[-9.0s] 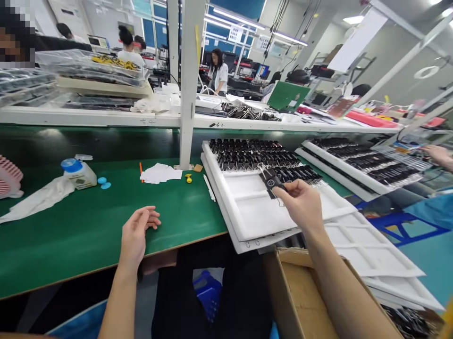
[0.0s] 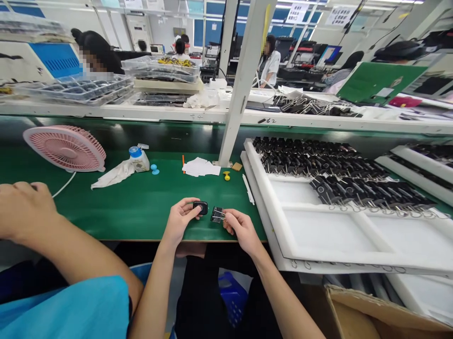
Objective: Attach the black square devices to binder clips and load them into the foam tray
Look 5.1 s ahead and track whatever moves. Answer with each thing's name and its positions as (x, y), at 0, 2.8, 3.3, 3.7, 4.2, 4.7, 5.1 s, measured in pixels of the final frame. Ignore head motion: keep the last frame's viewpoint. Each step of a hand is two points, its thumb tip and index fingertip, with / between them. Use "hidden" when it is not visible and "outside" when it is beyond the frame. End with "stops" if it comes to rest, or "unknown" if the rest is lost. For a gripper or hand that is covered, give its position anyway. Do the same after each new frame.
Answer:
black square device: (200, 208) (320, 187) stops
black binder clip: (218, 216) (326, 196) stops
black square device: hidden (196, 208) (198, 209) (199, 208) (198, 214) (202, 224) (205, 227)
black binder clip: hidden hidden hidden hidden (221, 216) (217, 224) (216, 225)
left hand: (203, 207)/(199, 201) (202, 205)/(196, 197) (204, 207)/(198, 201) (204, 207)/(200, 201) (203, 210)/(203, 205) (210, 223)/(214, 217) (208, 214)/(208, 208)

